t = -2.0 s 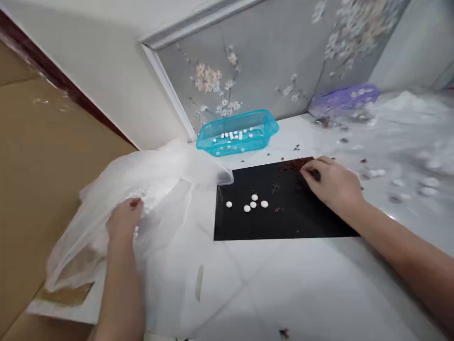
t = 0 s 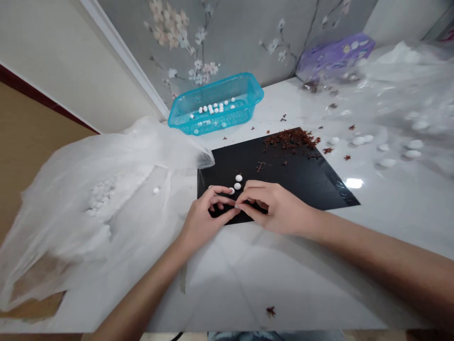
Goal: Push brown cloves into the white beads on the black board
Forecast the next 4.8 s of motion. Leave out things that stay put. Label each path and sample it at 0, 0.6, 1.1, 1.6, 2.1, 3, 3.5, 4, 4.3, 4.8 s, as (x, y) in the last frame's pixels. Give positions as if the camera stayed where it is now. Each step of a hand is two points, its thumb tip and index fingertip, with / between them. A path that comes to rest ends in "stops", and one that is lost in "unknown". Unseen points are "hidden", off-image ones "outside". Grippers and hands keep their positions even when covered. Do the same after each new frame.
white bead: (156, 190) (156, 190) (156, 190) (156, 190) (185, 197) (239, 209) stops
brown clove: hidden hidden hidden hidden hidden (244, 182) (238, 201) hidden hidden hidden
left hand: (239, 209)/(230, 197) (237, 208)/(229, 196) (229, 198)/(219, 189) (152, 183)/(149, 179) (166, 184)/(165, 175) (237, 214)/(238, 212) (235, 211)/(230, 200) stops
right hand: (243, 205)/(241, 210) (244, 210)/(242, 214) (262, 168)/(252, 169) (294, 145)/(285, 148) (293, 148)/(287, 151) (252, 183)/(242, 184) (248, 202)/(244, 206) (249, 205)/(249, 216) (249, 206)/(252, 218) (255, 225)/(254, 226)

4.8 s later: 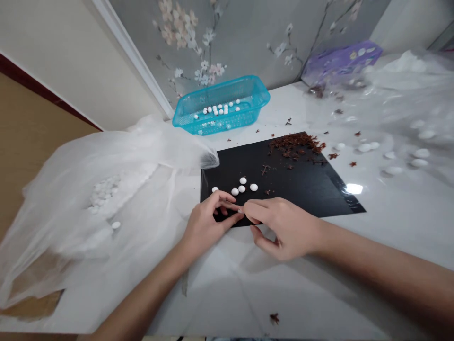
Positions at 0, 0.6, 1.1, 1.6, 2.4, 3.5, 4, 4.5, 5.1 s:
white bead: hidden hidden hidden hidden (245, 220) (245, 221) (245, 220) (245, 219) (233, 198)
brown clove: hidden hidden hidden (273, 158) (248, 216) hidden hidden hidden hidden
left hand: (242, 214)/(233, 204) (221, 200)/(225, 191) (122, 195)/(121, 197) (144, 180)/(137, 173) (246, 225)/(243, 207) (247, 225)/(241, 207) (247, 223)/(241, 205) (243, 223)/(246, 225) (159, 185)/(167, 177)
right hand: (260, 228)/(260, 230) (294, 152)/(294, 140) (295, 155)/(295, 158) (277, 158)/(277, 160) (247, 217)/(250, 224) (243, 225)/(257, 216) (244, 202)/(264, 208) (297, 146)/(299, 144) (293, 158)/(294, 158)

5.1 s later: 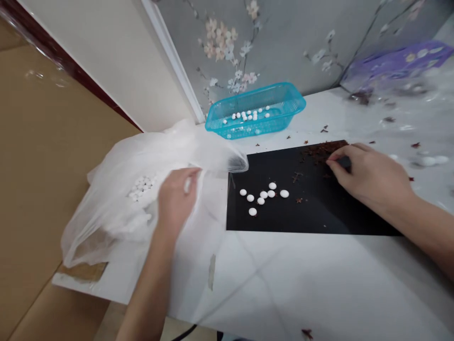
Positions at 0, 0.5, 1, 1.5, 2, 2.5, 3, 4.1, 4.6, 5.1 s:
white bead: hidden hidden hidden (254, 202) (269, 214) (268, 212) (268, 212) (264, 208) (263, 201) (263, 201)
white bead: (154, 214) (154, 214) (154, 214) (154, 214) (154, 214) (154, 214) (154, 214) (154, 214) (154, 214) (193, 214)
brown clove: hidden hidden (323, 160) (301, 172) (276, 201) hidden hidden hidden hidden hidden
left hand: (194, 179)/(201, 173) (143, 191)/(140, 193) (148, 189)/(144, 191) (252, 204)/(253, 199) (269, 213)/(269, 209) (271, 214)/(270, 210) (270, 214)/(271, 211) (264, 209)/(266, 191) (154, 204)/(145, 208) (149, 217)/(150, 212)
right hand: (332, 164)/(332, 165) (332, 166)/(330, 163) (332, 165)/(323, 163) (311, 172)/(302, 164) (283, 205)/(280, 201) (284, 208)/(282, 212) (285, 215)/(278, 216) (337, 158)/(334, 151) (334, 160)/(330, 162) (335, 155)/(328, 154)

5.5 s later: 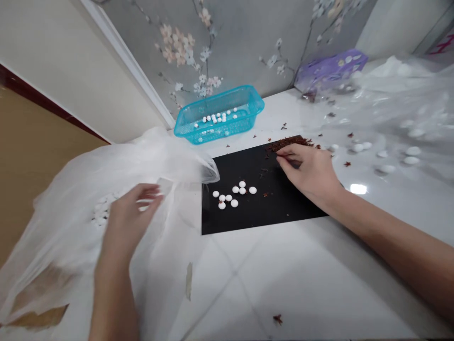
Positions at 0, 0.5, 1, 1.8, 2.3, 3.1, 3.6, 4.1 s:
white bead: (190, 225) (237, 216) (241, 218) (240, 219) (233, 210) hidden hidden hidden
brown clove: (277, 156) (261, 165) (241, 214) (237, 212) (234, 212) hidden hidden hidden
left hand: (164, 198)/(160, 193) (234, 221)/(239, 216) (240, 222)/(237, 205) (241, 221)/(237, 207) (231, 214)/(230, 207) (196, 182)/(202, 182) (198, 185)/(202, 180) (208, 187)/(206, 188)
right hand: (281, 160)/(275, 158) (267, 167)/(263, 166) (244, 214)/(243, 220) (241, 218)/(250, 217) (240, 203)/(255, 206) (204, 209)/(218, 180) (200, 201)/(212, 183) (271, 160)/(271, 157)

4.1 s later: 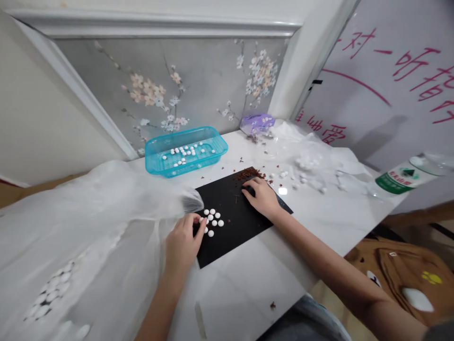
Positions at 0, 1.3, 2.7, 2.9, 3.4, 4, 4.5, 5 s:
left hand: (205, 221)/(201, 223) (230, 227)/(224, 224) (222, 226)/(222, 223) (222, 226)/(222, 224) (220, 225)/(217, 222) (186, 223)/(190, 224) (183, 223)/(185, 226) (184, 223)/(186, 224)
right hand: (245, 189)/(243, 187) (229, 212)/(225, 210) (229, 225)/(223, 222) (228, 227)/(222, 223) (228, 220)/(226, 216) (210, 248)/(206, 210) (192, 237)/(194, 228) (203, 196)/(212, 205)

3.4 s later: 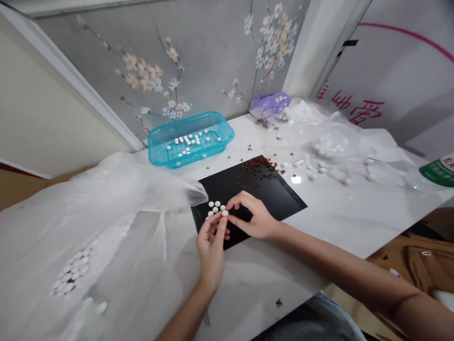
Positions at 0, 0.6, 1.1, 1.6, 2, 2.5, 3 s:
left hand: (222, 220)/(221, 215) (188, 216)/(193, 217) (185, 217)/(187, 219) (186, 216)/(189, 217) (193, 216)/(196, 217) (193, 217)/(197, 218) (185, 221)/(191, 222)
right hand: (231, 215)/(229, 210) (212, 241)/(209, 203) (195, 229)/(198, 220) (204, 189)/(214, 198) (187, 120)/(191, 136) (177, 132)/(188, 138) (217, 229)/(212, 226)

